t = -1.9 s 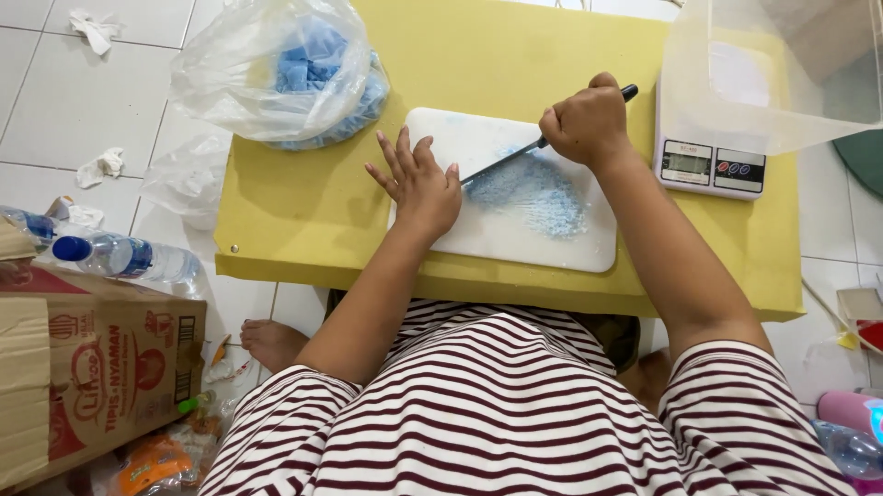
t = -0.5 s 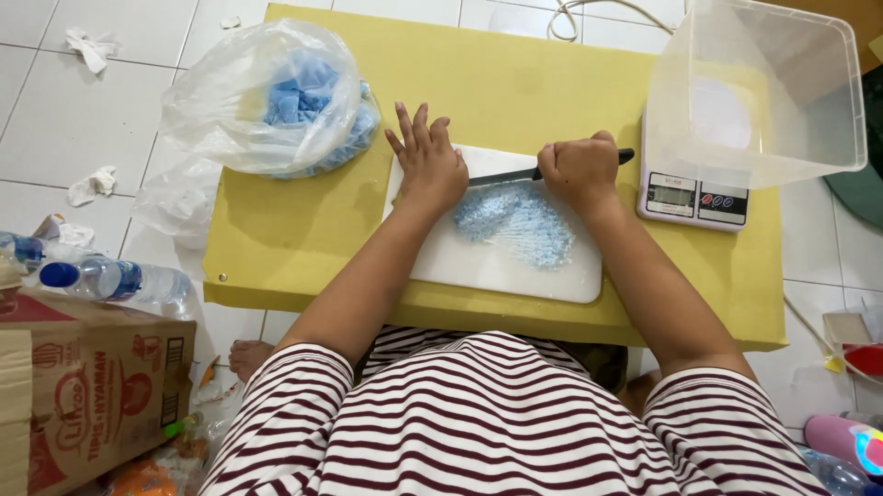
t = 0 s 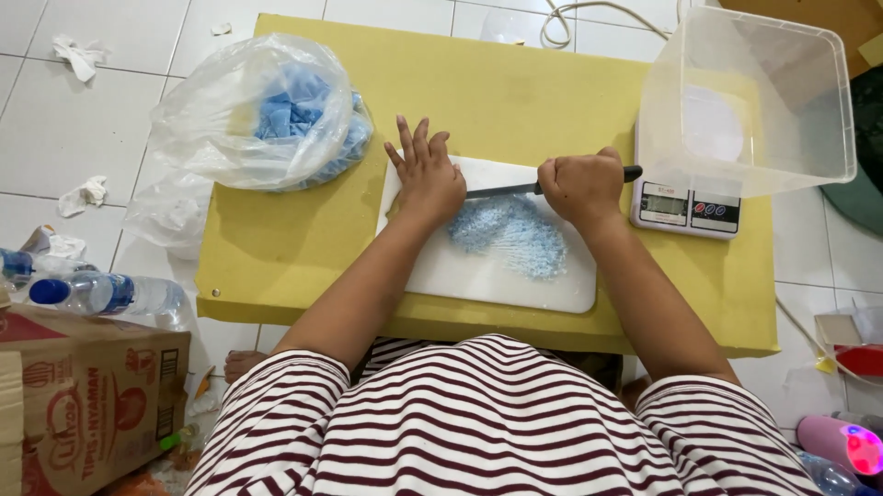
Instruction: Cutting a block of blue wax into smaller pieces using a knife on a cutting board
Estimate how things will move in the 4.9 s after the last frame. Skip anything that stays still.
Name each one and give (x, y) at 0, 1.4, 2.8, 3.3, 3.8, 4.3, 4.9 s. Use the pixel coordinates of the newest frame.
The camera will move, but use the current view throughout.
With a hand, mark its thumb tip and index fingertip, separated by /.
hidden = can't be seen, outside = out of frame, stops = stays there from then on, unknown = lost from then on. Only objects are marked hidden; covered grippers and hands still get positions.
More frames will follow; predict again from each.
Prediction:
kitchen knife with black and red handle: (524, 189) (523, 216) (506, 244) (504, 247) (499, 257) (497, 263) (491, 265)
left hand: (454, 171)/(444, 138) (456, 176)/(447, 140) (462, 173)/(449, 132) (464, 172)/(455, 135) (467, 176)/(459, 137) (467, 173)/(459, 136) (410, 150)/(396, 115)
right hand: (551, 166)/(560, 187) (554, 194)/(558, 229) (530, 239)/(542, 269) (516, 256)/(539, 267) (508, 271)/(532, 279) (504, 277)/(523, 282) (511, 284)/(538, 291)

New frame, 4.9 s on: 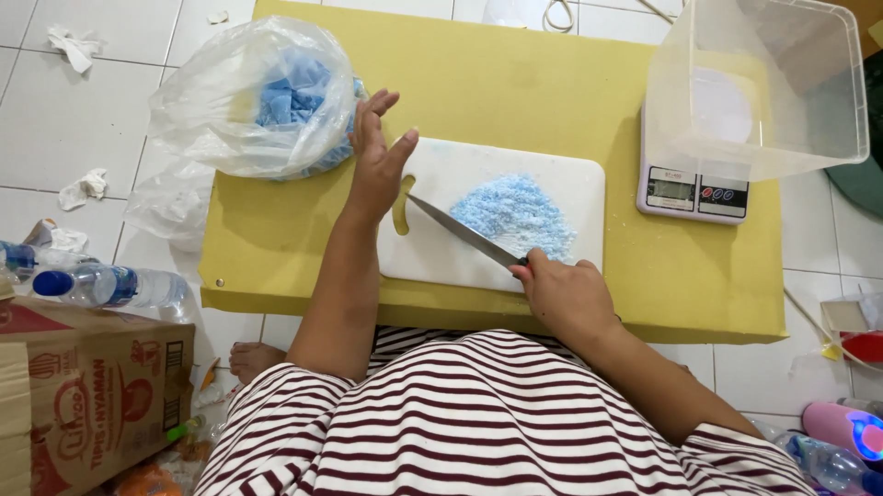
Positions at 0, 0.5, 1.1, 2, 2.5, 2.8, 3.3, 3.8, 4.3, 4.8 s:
kitchen knife with black and red handle: (494, 251) (502, 260) (556, 258) (539, 249) (575, 271) (539, 231) (533, 255) (602, 257) (570, 217) (592, 254)
left hand: (411, 133)/(397, 98) (420, 143)/(404, 113) (414, 145)/(404, 117) (403, 147)/(398, 122) (403, 150)/(398, 123) (400, 151)/(397, 127) (402, 153)/(400, 129) (404, 154)/(404, 131) (404, 154)/(403, 131) (428, 166)/(407, 129)
right hand: (515, 269)/(542, 276) (530, 280)/(551, 281) (590, 259)/(609, 270) (566, 248)/(590, 251) (604, 256)/(636, 256) (566, 212)/(601, 217) (555, 248)/(589, 252) (629, 246)/(676, 253) (593, 217)/(636, 231) (618, 239)/(665, 245)

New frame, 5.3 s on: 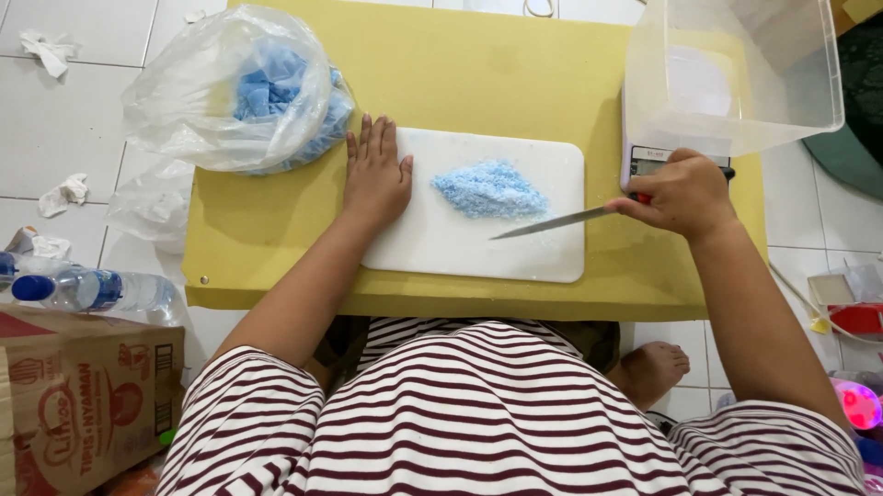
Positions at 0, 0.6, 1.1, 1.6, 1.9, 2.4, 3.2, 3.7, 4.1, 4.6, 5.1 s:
kitchen knife with black and red handle: (585, 216) (558, 194) (534, 188) (512, 150) (518, 150) (512, 169) (520, 175) (519, 179) (517, 182) (514, 191) (520, 202)
left hand: (410, 156)/(391, 126) (410, 156)/(391, 126) (406, 153)/(391, 123) (393, 119)/(399, 90) (439, 113)/(443, 86) (461, 141)/(453, 110) (463, 148)/(446, 108) (459, 151)/(445, 111) (459, 152)/(445, 110) (459, 151)/(442, 108) (464, 156)/(449, 111)
right hand: (610, 201)/(642, 194) (581, 187)/(623, 187) (559, 185)/(591, 179) (534, 158)/(550, 149) (540, 161)/(559, 157) (527, 160)/(553, 171) (549, 151)/(557, 183) (549, 155)/(557, 190) (551, 156)/(557, 195) (546, 170)/(552, 213) (549, 182)/(553, 225)

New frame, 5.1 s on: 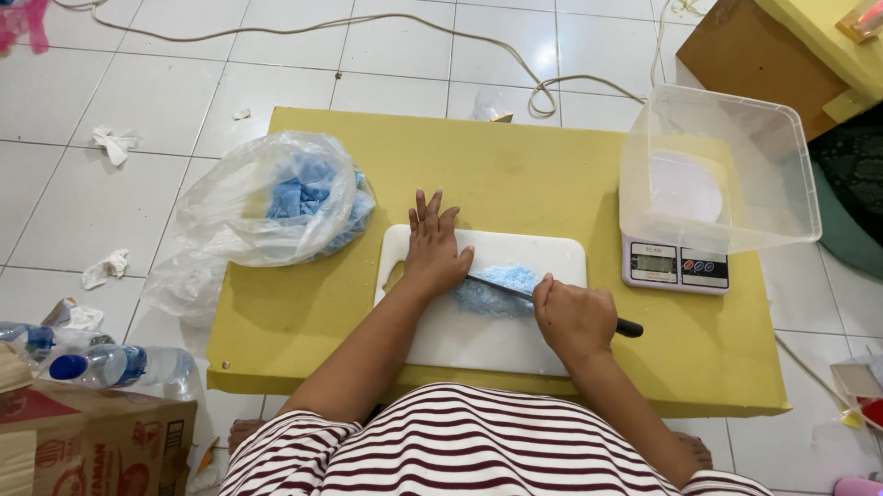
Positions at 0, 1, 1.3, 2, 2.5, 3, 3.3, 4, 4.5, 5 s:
kitchen knife with black and red handle: (524, 295) (537, 312) (540, 320) (548, 296) (548, 285) (545, 278) (541, 271) (534, 258) (532, 248) (533, 256)
left hand: (472, 250)/(458, 210) (483, 252)/(484, 214) (490, 257)/(492, 217) (484, 250)/(483, 218) (481, 251)/(477, 218) (480, 248)/(473, 216) (475, 248)/(468, 216) (468, 243)/(461, 212) (462, 244)/(453, 215) (465, 238)/(459, 205)
right hand: (551, 278)/(557, 317) (566, 299)/(570, 333) (568, 309)/(574, 342) (576, 276)/(584, 310) (577, 262)/(586, 299) (571, 254)/(581, 283) (566, 248)/(577, 273) (559, 234)/(569, 258) (554, 222)/(567, 242) (556, 234)/(568, 256)

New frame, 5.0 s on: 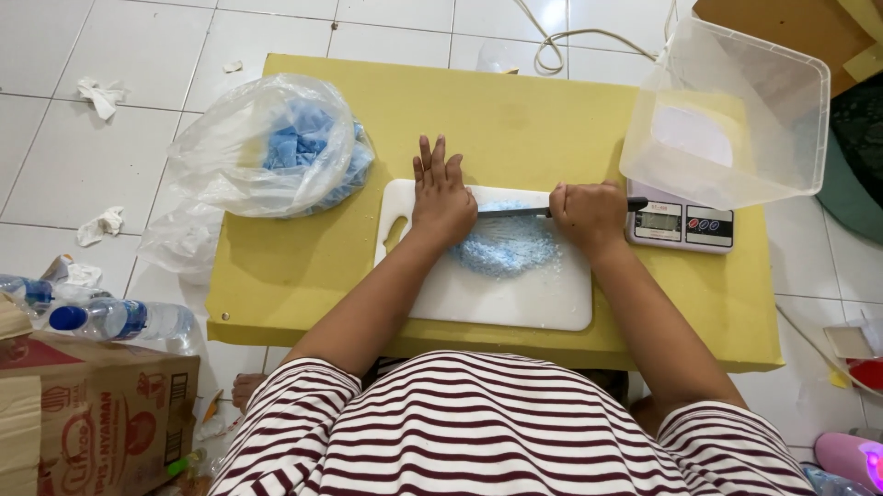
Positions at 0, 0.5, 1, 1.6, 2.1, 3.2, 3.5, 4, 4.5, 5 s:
kitchen knife with black and red handle: (535, 212) (537, 221) (544, 231) (537, 248) (534, 253) (497, 233) (492, 235) (503, 242) (515, 257) (524, 267)
left hand: (466, 193)/(460, 159) (463, 187)/(459, 156) (469, 189)/(470, 159) (465, 187)/(463, 158) (461, 188)/(459, 160) (460, 215)/(459, 207) (459, 240)/(455, 236) (465, 245)/(464, 242) (480, 251)/(478, 249) (489, 256)/(485, 252)
right hand: (560, 189)/(571, 213) (566, 201)/(574, 229) (575, 213)/(582, 246) (568, 238)/(574, 270) (550, 248)/(570, 275) (511, 212)/(528, 232) (503, 212)/(522, 226) (519, 221)/(536, 239) (535, 239)/(547, 264) (549, 248)/(561, 280)

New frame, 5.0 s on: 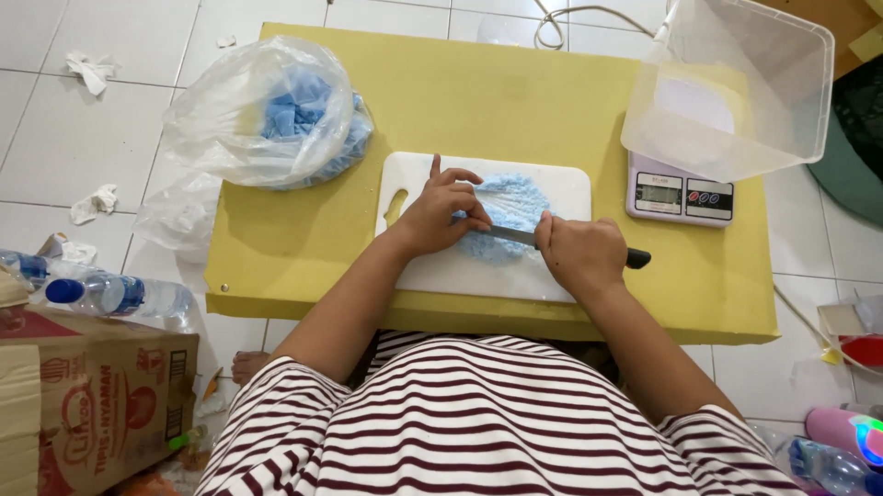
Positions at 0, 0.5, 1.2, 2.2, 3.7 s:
kitchen knife with black and red handle: (524, 238) (516, 250) (518, 233) (517, 238) (568, 214)
left hand: (489, 227)/(485, 223) (487, 232)/(484, 221) (381, 182)/(391, 178) (402, 183)/(410, 181) (381, 220)/(360, 214)
right hand: (550, 218)/(561, 251) (530, 240)/(553, 259) (537, 257)/(550, 256) (538, 257)/(549, 259) (589, 232)/(585, 231)

